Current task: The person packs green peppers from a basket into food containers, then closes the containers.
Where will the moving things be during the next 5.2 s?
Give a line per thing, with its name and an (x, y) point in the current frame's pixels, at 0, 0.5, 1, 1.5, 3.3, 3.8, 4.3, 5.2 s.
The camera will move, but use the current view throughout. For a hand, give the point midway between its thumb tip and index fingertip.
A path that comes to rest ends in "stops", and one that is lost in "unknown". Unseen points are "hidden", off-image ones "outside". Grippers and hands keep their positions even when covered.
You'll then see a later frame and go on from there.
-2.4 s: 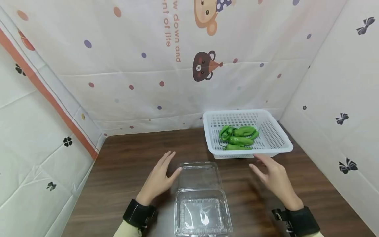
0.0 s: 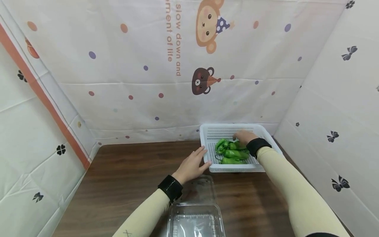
large green pepper: (237, 145) (235, 146) (235, 146) (236, 145) (247, 148) (252, 148) (245, 140) (232, 139)
right hand: (239, 143) (240, 145) (239, 146) (240, 146) (253, 145) (257, 143) (251, 138) (234, 139)

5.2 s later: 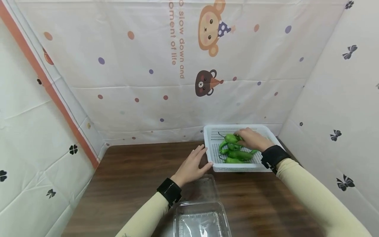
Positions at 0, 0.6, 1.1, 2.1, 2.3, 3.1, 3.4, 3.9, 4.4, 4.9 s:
large green pepper: (234, 139) (222, 146) (215, 154) (206, 175) (204, 180) (199, 194) (197, 198) (194, 207) stops
left hand: (210, 157) (206, 161) (199, 166) (190, 185) (189, 189) (183, 204) (183, 213) (185, 222) (184, 220) (183, 218)
right hand: (238, 140) (227, 147) (220, 156) (209, 177) (207, 182) (202, 196) (200, 201) (198, 210) stops

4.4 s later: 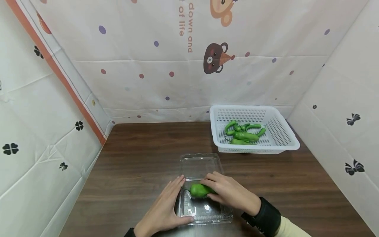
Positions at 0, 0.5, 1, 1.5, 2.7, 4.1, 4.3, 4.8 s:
right hand: (205, 193) (205, 192) (205, 193) (205, 193) (204, 194) (207, 187) (211, 178) (221, 153)

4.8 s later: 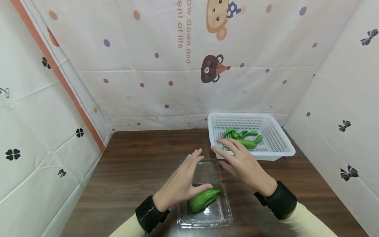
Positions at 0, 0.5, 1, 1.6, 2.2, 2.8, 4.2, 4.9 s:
pair of thin green peppers: (255, 136) (255, 136) (255, 136) (255, 136) (255, 136) (255, 136) (255, 136) (246, 135)
left hand: (208, 173) (218, 156) (224, 149) (223, 145) (224, 147) (223, 146) stops
right hand: (218, 157) (235, 136) (247, 127) (253, 127) (259, 132) (255, 135) (251, 134) (251, 135)

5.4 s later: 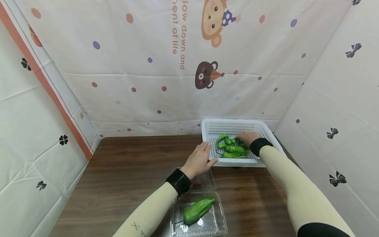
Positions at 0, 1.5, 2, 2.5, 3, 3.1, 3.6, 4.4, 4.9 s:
pair of thin green peppers: (241, 142) (240, 142) (240, 142) (242, 137) (240, 132) (238, 133) (230, 139) (224, 151) (218, 162)
left hand: (215, 153) (216, 153) (216, 154) (216, 153) (216, 152) (216, 153) (215, 155) (208, 165) (201, 172)
right hand: (245, 143) (243, 141) (243, 140) (246, 136) (241, 134) (239, 135) (230, 140) (223, 152) (217, 163)

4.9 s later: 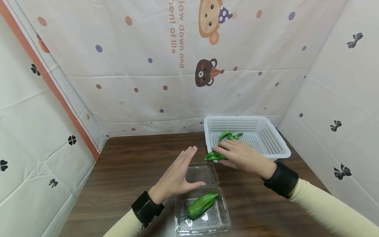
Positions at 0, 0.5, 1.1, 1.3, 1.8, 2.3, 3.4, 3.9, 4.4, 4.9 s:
pair of thin green peppers: (216, 156) (209, 168) (201, 181) (198, 186) (194, 196) (193, 206) (194, 215) stops
left hand: (202, 167) (198, 177) (191, 188) (189, 191) (185, 198) (186, 205) (186, 208) stops
right hand: (217, 158) (210, 169) (202, 184) (199, 188) (196, 200) (195, 210) (196, 219) stops

